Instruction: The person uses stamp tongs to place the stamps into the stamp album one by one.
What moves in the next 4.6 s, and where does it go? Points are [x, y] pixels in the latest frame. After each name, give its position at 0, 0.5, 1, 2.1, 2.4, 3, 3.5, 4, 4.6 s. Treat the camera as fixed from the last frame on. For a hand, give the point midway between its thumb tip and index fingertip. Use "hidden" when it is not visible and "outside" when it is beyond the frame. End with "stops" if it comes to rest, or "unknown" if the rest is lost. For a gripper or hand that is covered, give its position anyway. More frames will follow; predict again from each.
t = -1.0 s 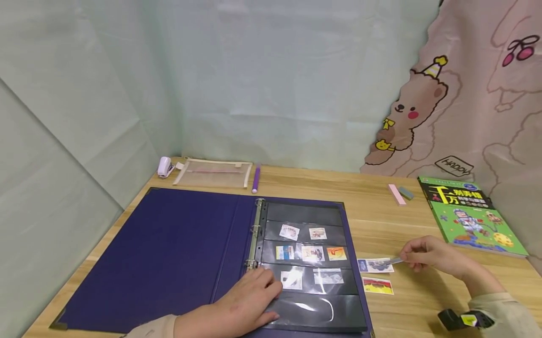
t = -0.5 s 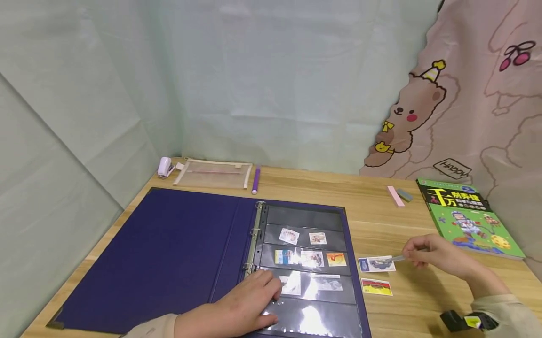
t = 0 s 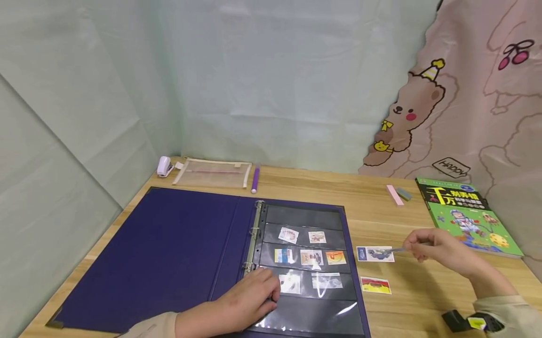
metal stamp tongs: [405, 249] [390, 250] [359, 261] [321, 285] [324, 289] [328, 289] [330, 287] [330, 289] [341, 278]
blue and white stamp: [375, 253] [358, 255] [328, 269] [297, 295] [297, 302] [296, 306] [295, 308] stops
right hand: [401, 249] [385, 250] [353, 262] [315, 285] [316, 290] [320, 289] [325, 286] [326, 289] [338, 279]

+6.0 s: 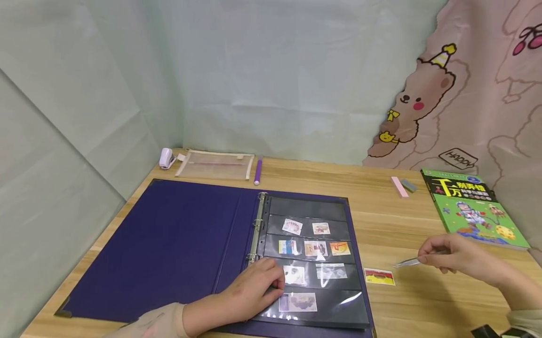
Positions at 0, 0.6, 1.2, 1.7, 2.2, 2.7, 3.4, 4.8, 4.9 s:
metal stamp tongs: [418, 261] [427, 271] [421, 271] [417, 270] [415, 268] [415, 267] [422, 260] [376, 267] [372, 269]
red and yellow stamp: [379, 277] [379, 277] [379, 277] [378, 276] [378, 275] [378, 274] [382, 267] [336, 272] [333, 274]
right hand: [415, 260] [425, 269] [419, 271] [415, 270] [413, 268] [412, 266] [420, 258] [375, 267] [371, 269]

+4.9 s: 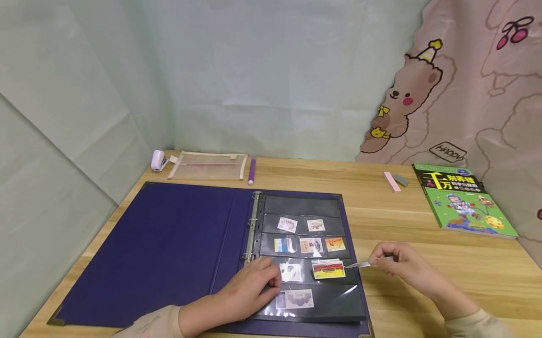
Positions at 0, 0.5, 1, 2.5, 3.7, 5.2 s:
metal stamp tongs: [368, 264] [362, 272] [367, 277] [361, 271] [369, 263] [397, 230]
red and yellow stamp: [329, 270] [324, 281] [330, 290] [332, 299] stops
right hand: [366, 264] [359, 272] [365, 277] [359, 268] [365, 262] [390, 231]

